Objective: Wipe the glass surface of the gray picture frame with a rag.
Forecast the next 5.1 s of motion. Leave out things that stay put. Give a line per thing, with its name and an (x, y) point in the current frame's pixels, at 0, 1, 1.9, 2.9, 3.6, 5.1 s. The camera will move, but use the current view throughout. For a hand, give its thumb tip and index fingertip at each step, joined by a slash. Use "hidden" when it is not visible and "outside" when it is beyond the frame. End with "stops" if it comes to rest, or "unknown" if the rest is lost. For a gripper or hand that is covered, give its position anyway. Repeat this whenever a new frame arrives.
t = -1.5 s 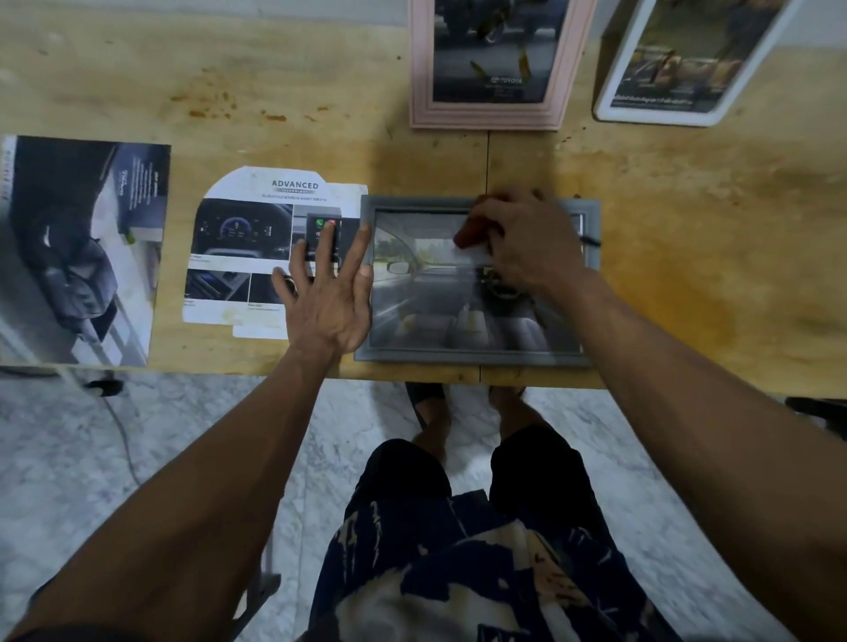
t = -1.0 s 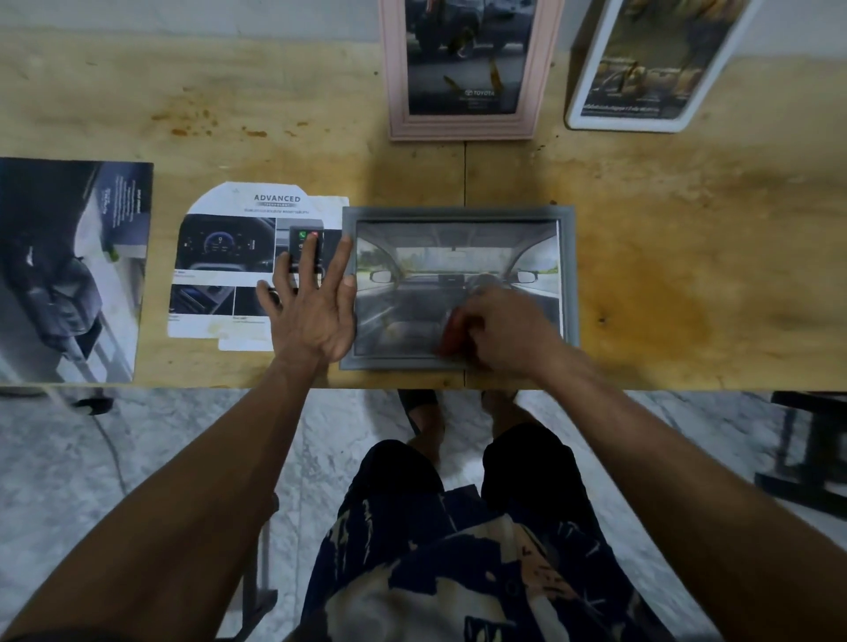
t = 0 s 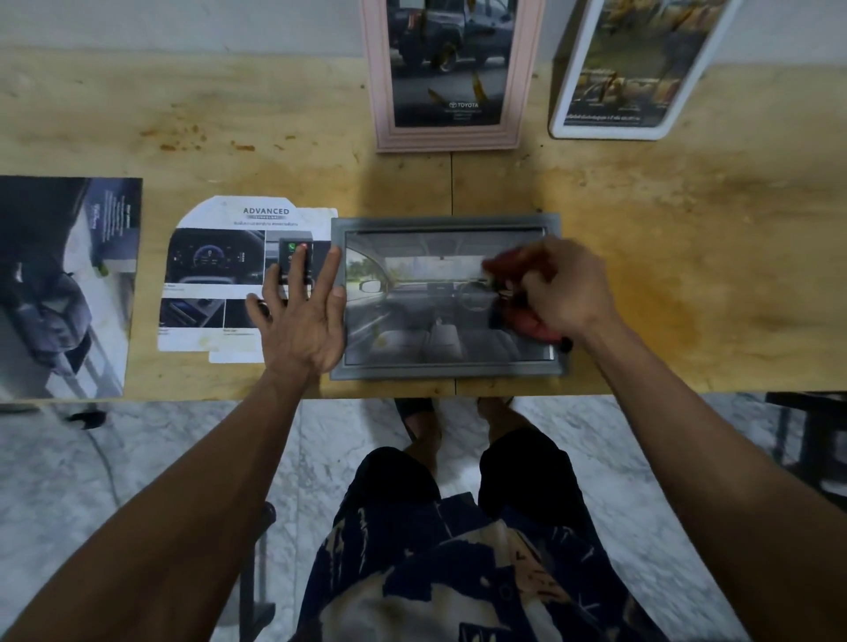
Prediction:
gray picture frame: (447, 297) (447, 297) (447, 297) (447, 297) (448, 298) (393, 326)
red rag: (520, 291) (395, 278) (357, 317) (610, 282) (643, 306) (643, 306)
left hand: (336, 286)/(331, 249) (329, 284)/(326, 248) (331, 285)/(328, 249) (341, 286)/(335, 251) (336, 318)/(338, 334) (212, 369)/(224, 362)
right hand: (538, 272)/(513, 263) (395, 294)/(383, 259) (352, 344)/(356, 343) (636, 312)/(637, 292) (548, 327)/(556, 323) (570, 339)/(562, 310)

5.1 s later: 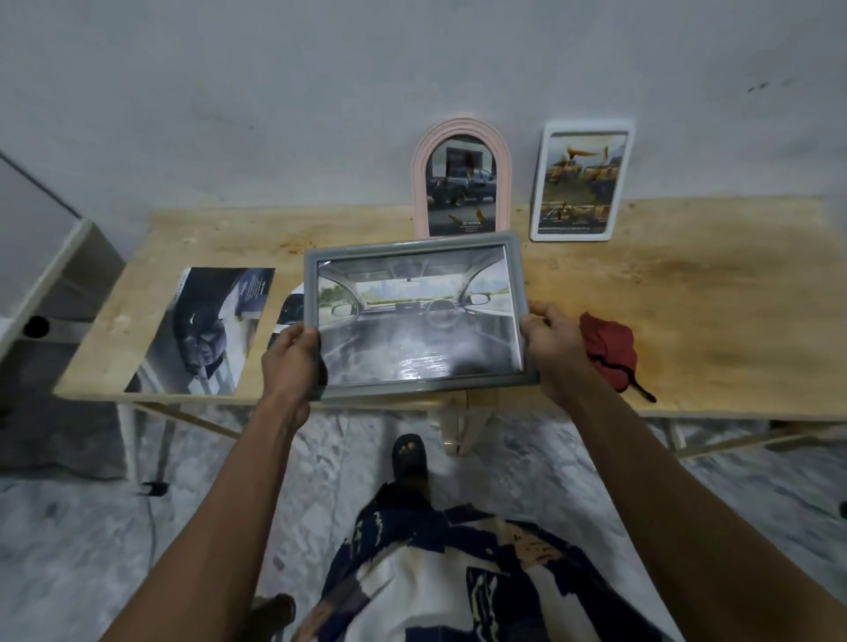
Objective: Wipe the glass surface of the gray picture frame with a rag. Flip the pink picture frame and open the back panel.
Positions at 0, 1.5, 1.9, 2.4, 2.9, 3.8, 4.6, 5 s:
gray picture frame: (418, 315) (319, 187) stops
pink arched picture frame: (462, 183) (462, 183) (462, 183) (462, 183) (460, 182) (433, 224) (419, 268) (455, 325)
brown arched back panel: hidden hidden hidden hidden hidden hidden (410, 251) (454, 322)
arched truck picture with white back: (462, 185) (462, 185) (462, 185) (462, 185) (460, 184) (432, 223) hidden hidden
left hand: (314, 333)/(320, 331) (252, 203)/(254, 198) (256, 201)/(255, 194) (295, 198)/(285, 199) (417, 191)/(412, 187) (378, 243)/(379, 233) (326, 221)/(348, 245) (392, 332)/(393, 324)
right hand: (526, 321)/(521, 307) (383, 195)/(391, 188) (383, 200)/(393, 186) (401, 194)/(403, 188) (500, 198)/(520, 177) (491, 225)/(490, 216) (491, 285)/(483, 261) (535, 361)/(533, 329)

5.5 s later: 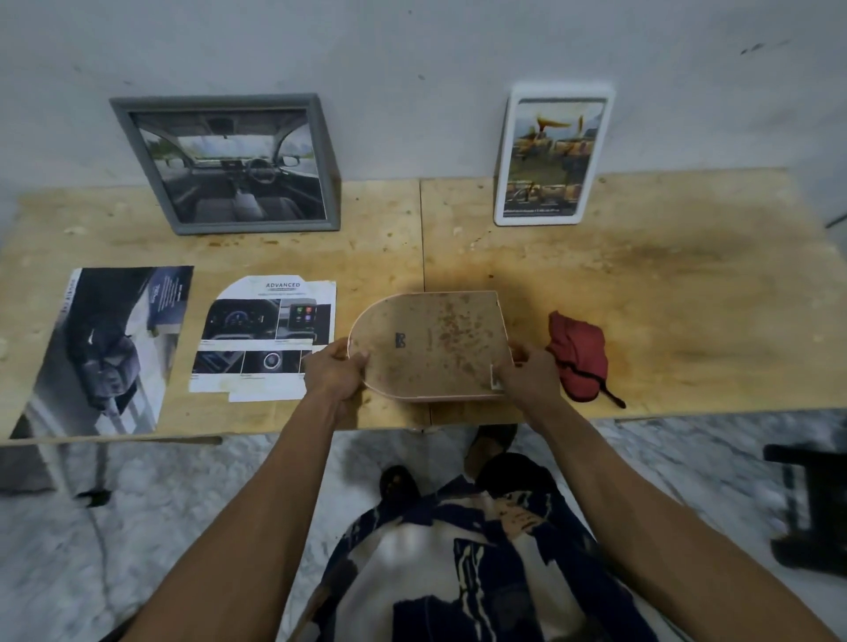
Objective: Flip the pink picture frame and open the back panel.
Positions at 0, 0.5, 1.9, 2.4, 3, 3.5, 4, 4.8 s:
pink arched picture frame: (430, 347) (432, 342) (487, 313) (484, 326) (439, 305) stops
brown arched back panel: (430, 345) (431, 344) (410, 344) (391, 348) (387, 324) (412, 235) stops
left hand: (370, 354)/(355, 342) (386, 361)/(358, 347) (366, 349)/(352, 359) (345, 354)/(338, 355) (340, 332)/(334, 328) (370, 252)/(346, 239) (374, 253)/(353, 247) (387, 333)/(374, 341)
right hand: (500, 361)/(498, 346) (476, 371)/(496, 342) (485, 376)/(486, 337) (486, 375)/(495, 343) (459, 327)/(459, 318) (474, 256)/(477, 249) (463, 248)/(475, 235) (468, 323)/(481, 298)

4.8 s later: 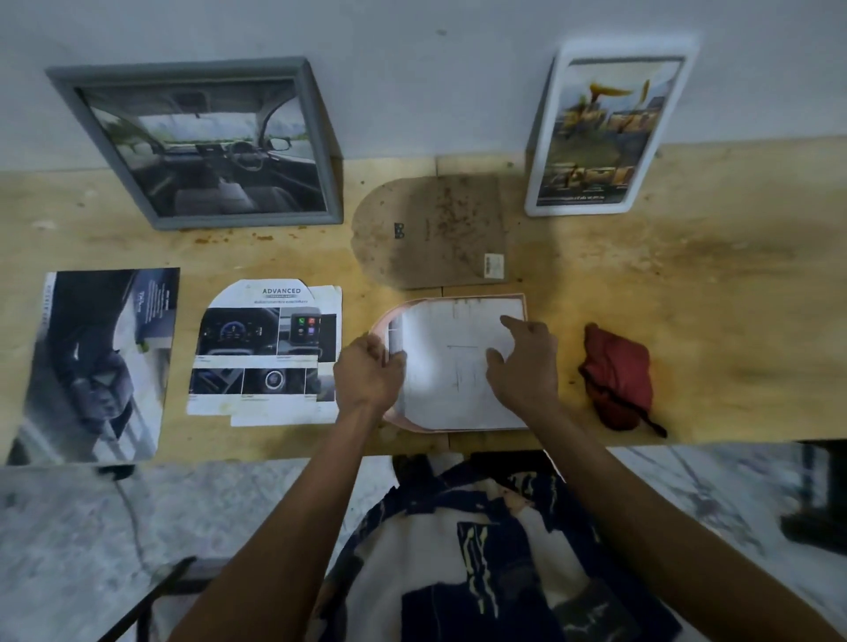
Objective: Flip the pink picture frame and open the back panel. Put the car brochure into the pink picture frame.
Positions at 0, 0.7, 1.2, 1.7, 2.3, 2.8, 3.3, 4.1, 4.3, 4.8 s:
arched truck picture with white back: (455, 363) (454, 364) (455, 364) (452, 358) (349, 373) (318, 411) (183, 366) (99, 365) stops
left hand: (401, 354)/(386, 364) (419, 376)/(402, 372) (416, 372)/(386, 350) (400, 374)/(394, 352) (293, 391)/(271, 370) (261, 465)/(254, 455) (100, 415)/(113, 405) (21, 390)/(22, 378) (25, 393)/(26, 380) (124, 370)/(130, 356)
right hand: (493, 346)/(508, 313) (488, 393)/(500, 351) (489, 394)/(500, 350) (490, 381)/(504, 341) (418, 341)/(409, 335) (386, 412)/(377, 400) (249, 370)/(239, 356) (151, 372)/(142, 361) (152, 375)/(149, 362) (243, 379)/(258, 357)

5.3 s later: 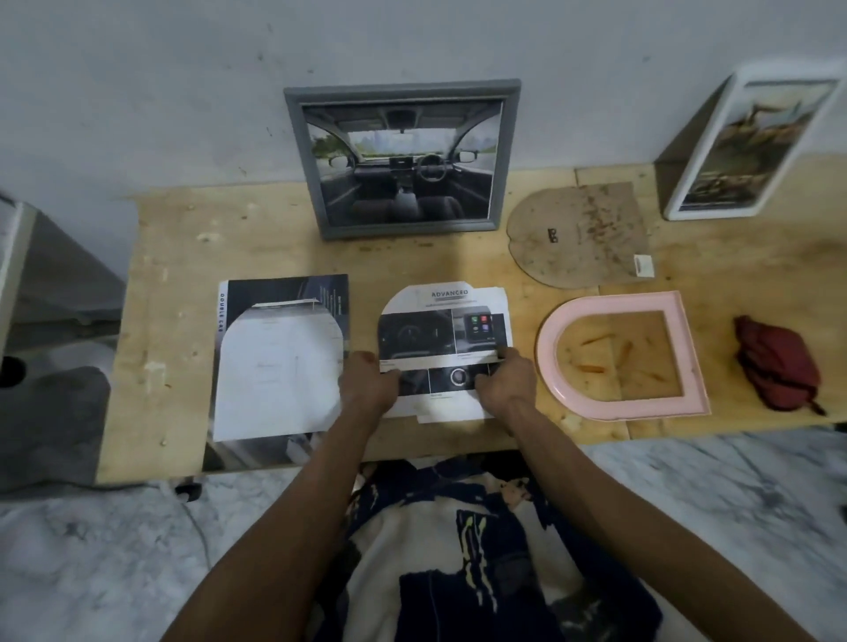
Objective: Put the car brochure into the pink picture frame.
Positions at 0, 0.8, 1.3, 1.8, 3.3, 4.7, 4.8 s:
brown arched back panel: (580, 236) (580, 236) (580, 236) (580, 236) (580, 236) (599, 271) (608, 292)
arched ADVANCED car brochure: (441, 349) (497, 365) (549, 430) (649, 380) (627, 356) (615, 375) (615, 375)
left hand: (399, 371)/(383, 365) (472, 408)/(457, 388) (506, 445)/(501, 434) (585, 398)/(551, 377) (590, 388)/(557, 363) (570, 288)/(531, 275) (580, 313)/(539, 298)
right hand: (482, 382)/(491, 360) (512, 381)/(537, 359) (600, 448)/(603, 402) (701, 379)/(691, 362) (685, 370)/(682, 342) (689, 266)/(681, 256) (690, 290)/(688, 278)

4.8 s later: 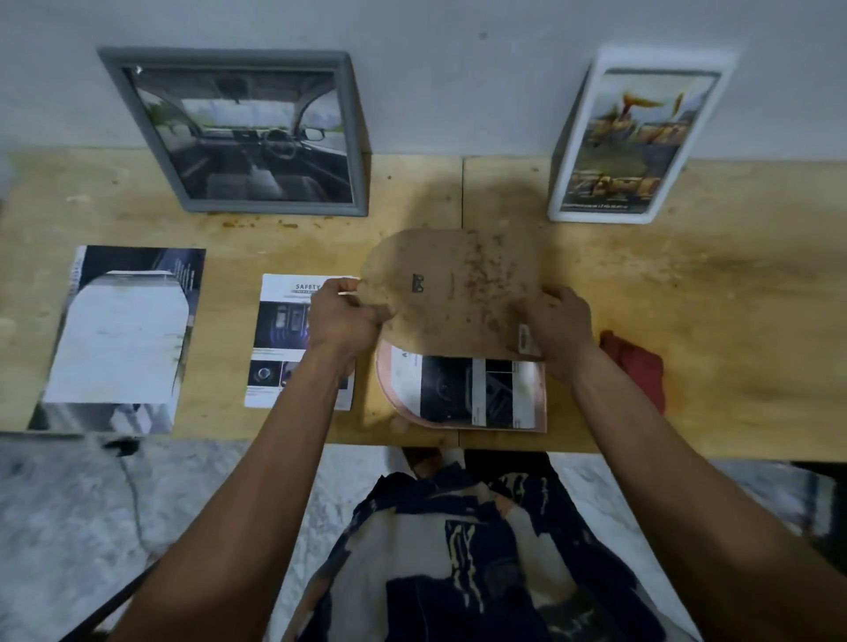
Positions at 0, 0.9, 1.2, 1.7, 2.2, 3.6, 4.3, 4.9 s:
pink arched picture frame: (461, 377) (452, 384) (458, 377) (466, 376) (465, 368) (465, 361) stops
brown arched back panel: (453, 291) (511, 367) (485, 364) (463, 364) stops
left hand: (398, 310)/(364, 291) (390, 387)/(390, 371) (389, 385)/(390, 362) (392, 374)/(391, 361) (436, 405)/(390, 355) (427, 407)/(386, 343) (429, 409)/(422, 320) (415, 372)/(384, 332)
right hand: (514, 298)/(537, 284) (551, 376)/(605, 344) (522, 374)/(565, 348) (500, 373)/(541, 352) (493, 384)/(542, 344) (493, 381)/(536, 341) (492, 379)/(501, 339) (494, 380)/(495, 349)

